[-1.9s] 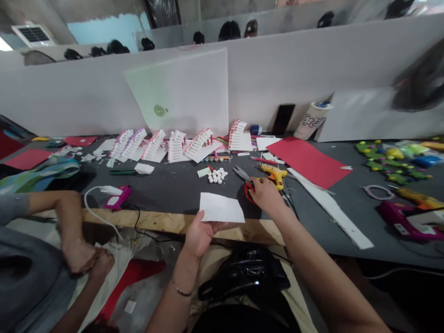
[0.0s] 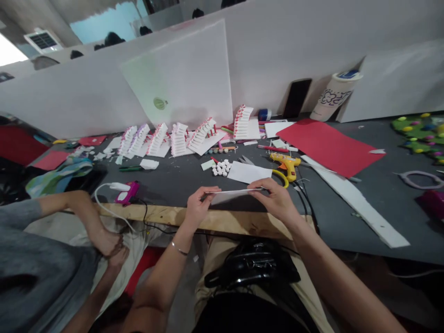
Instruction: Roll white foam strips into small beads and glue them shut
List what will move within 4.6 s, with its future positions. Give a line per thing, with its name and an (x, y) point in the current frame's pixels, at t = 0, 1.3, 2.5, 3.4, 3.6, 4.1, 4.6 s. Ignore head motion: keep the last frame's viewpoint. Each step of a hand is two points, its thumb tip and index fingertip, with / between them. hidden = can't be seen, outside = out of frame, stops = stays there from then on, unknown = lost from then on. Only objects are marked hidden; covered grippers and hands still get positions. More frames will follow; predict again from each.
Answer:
red and yellow handled scissors: (267, 173) (267, 173) (267, 173) (267, 173) (267, 173) (267, 173) (269, 182)
white foam strip: (234, 195) (237, 205) (241, 205) (211, 208) (205, 214) (213, 201) (213, 200)
wide white foam rectangle: (249, 173) (249, 173) (249, 173) (247, 178) (243, 179) (257, 156) (259, 154)
left hand: (213, 193)/(215, 194) (217, 205)/(214, 212) (223, 203)/(227, 200) (214, 216)/(212, 210) (214, 222)/(211, 217) (219, 206)/(214, 208) (219, 200)/(213, 204)
right hand: (249, 190)/(247, 192) (256, 203)/(263, 210) (253, 201)/(265, 212) (257, 173)/(259, 174) (253, 178)/(256, 177) (266, 172)/(269, 165) (265, 197)/(259, 188)

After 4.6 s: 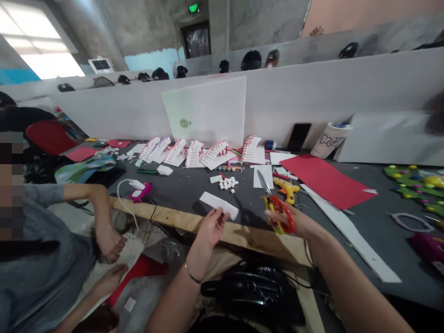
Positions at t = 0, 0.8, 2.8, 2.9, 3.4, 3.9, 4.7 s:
red and yellow handled scissors: (271, 197) (281, 245) (277, 253) (277, 251) (280, 251) (281, 253) (274, 247)
white foam strip: (219, 205) (230, 194) (248, 212) (249, 214) (249, 212) (251, 216) (252, 215)
left hand: (225, 206)/(219, 209) (238, 201)/(233, 198) (256, 221)/(254, 220) (257, 222)/(255, 221) (258, 220)/(256, 221) (261, 227)/(258, 229) (262, 233)/(260, 235)
right hand: (266, 209)/(261, 203) (293, 255)/(262, 251) (292, 264)/(259, 255) (292, 263)/(257, 255) (295, 263)/(258, 260) (298, 271)/(264, 240) (283, 255)/(265, 229)

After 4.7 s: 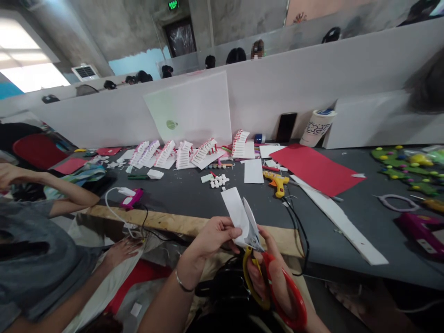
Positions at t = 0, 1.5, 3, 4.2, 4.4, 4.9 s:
red and yellow handled scissors: (258, 246) hidden (283, 216) (303, 194) stops
white foam strip: (237, 216) (231, 223) (210, 202) (239, 201) (242, 200) (246, 189)
left hand: (246, 233)/(247, 235) (236, 244)/(238, 246) (215, 207)/(213, 208) (215, 189)/(215, 187) (230, 201)/(233, 196) (233, 190)/(234, 192)

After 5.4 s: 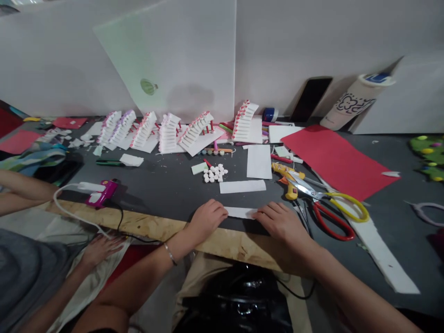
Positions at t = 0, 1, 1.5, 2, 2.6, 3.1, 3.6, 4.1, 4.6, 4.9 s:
left hand: (226, 216)/(226, 218) (222, 210)/(219, 216) (222, 211)/(217, 216) (222, 214)/(224, 215) (242, 225)/(249, 216) (249, 234)/(255, 217) (220, 233)/(221, 214) (237, 216)/(235, 217) (239, 212)/(240, 211) (235, 211)/(234, 215)
right hand: (261, 218)/(253, 219) (261, 213)/(265, 218) (260, 212)/(268, 219) (262, 217)/(267, 215) (267, 211)/(267, 212) (262, 231)/(253, 215) (254, 238)/(254, 213) (261, 222)/(256, 219) (256, 215)/(255, 219) (256, 216)/(255, 219)

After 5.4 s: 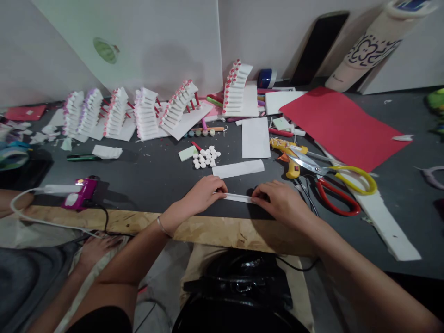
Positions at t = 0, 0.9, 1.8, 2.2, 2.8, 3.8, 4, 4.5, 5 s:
left hand: (225, 195)/(224, 197) (217, 194)/(224, 196) stops
right hand: (253, 197)/(254, 200) (258, 197)/(252, 198) (269, 203)/(251, 198) (271, 205)/(254, 201) (268, 202)/(258, 201) (259, 193)/(263, 198) (260, 193)/(262, 197) (261, 194)/(263, 200) (262, 196)/(257, 196)

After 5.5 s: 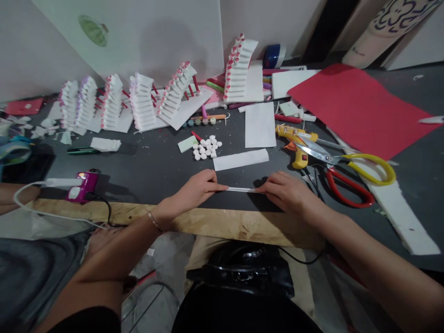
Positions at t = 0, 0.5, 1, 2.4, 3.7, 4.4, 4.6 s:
white foam strip: (241, 190) (241, 189) (238, 190) (242, 181) (227, 183) (219, 185) (221, 185)
left hand: (219, 188)/(228, 191) (221, 193)/(224, 193) (218, 196)/(219, 194) (218, 187)/(219, 192) (207, 194)/(205, 191) (205, 170)/(207, 172) (206, 174)/(205, 175)
right hand: (266, 189)/(256, 194) (271, 198)/(254, 194) (274, 205)/(257, 195) (271, 175)/(265, 179) (251, 180)/(246, 182) (235, 206)/(226, 207) (239, 199)/(232, 201)

